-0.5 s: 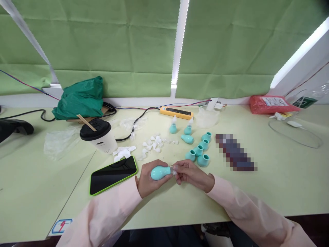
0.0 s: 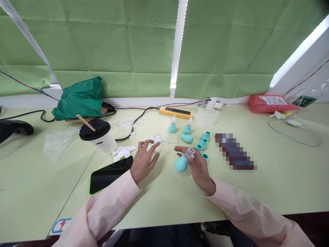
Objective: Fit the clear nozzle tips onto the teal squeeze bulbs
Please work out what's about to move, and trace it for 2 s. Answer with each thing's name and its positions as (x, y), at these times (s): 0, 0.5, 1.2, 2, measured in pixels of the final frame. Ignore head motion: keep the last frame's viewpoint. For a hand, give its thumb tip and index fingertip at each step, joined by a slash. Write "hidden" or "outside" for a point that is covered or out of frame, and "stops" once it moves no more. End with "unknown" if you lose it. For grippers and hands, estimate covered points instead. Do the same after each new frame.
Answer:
teal squeeze bulb: (181, 164) (185, 166) (182, 170) (181, 174)
clear plastic nozzle collar: (190, 154) (177, 162) (171, 168) (170, 171)
translucent white nozzle tip: hidden (163, 162) (164, 166) (165, 169)
left hand: (160, 155)/(163, 145) (165, 166)/(165, 159) (166, 171)/(164, 168) (167, 176)/(164, 174)
right hand: (188, 155)/(183, 152) (177, 167)/(177, 160) (174, 172)/(170, 165) (174, 176)/(167, 169)

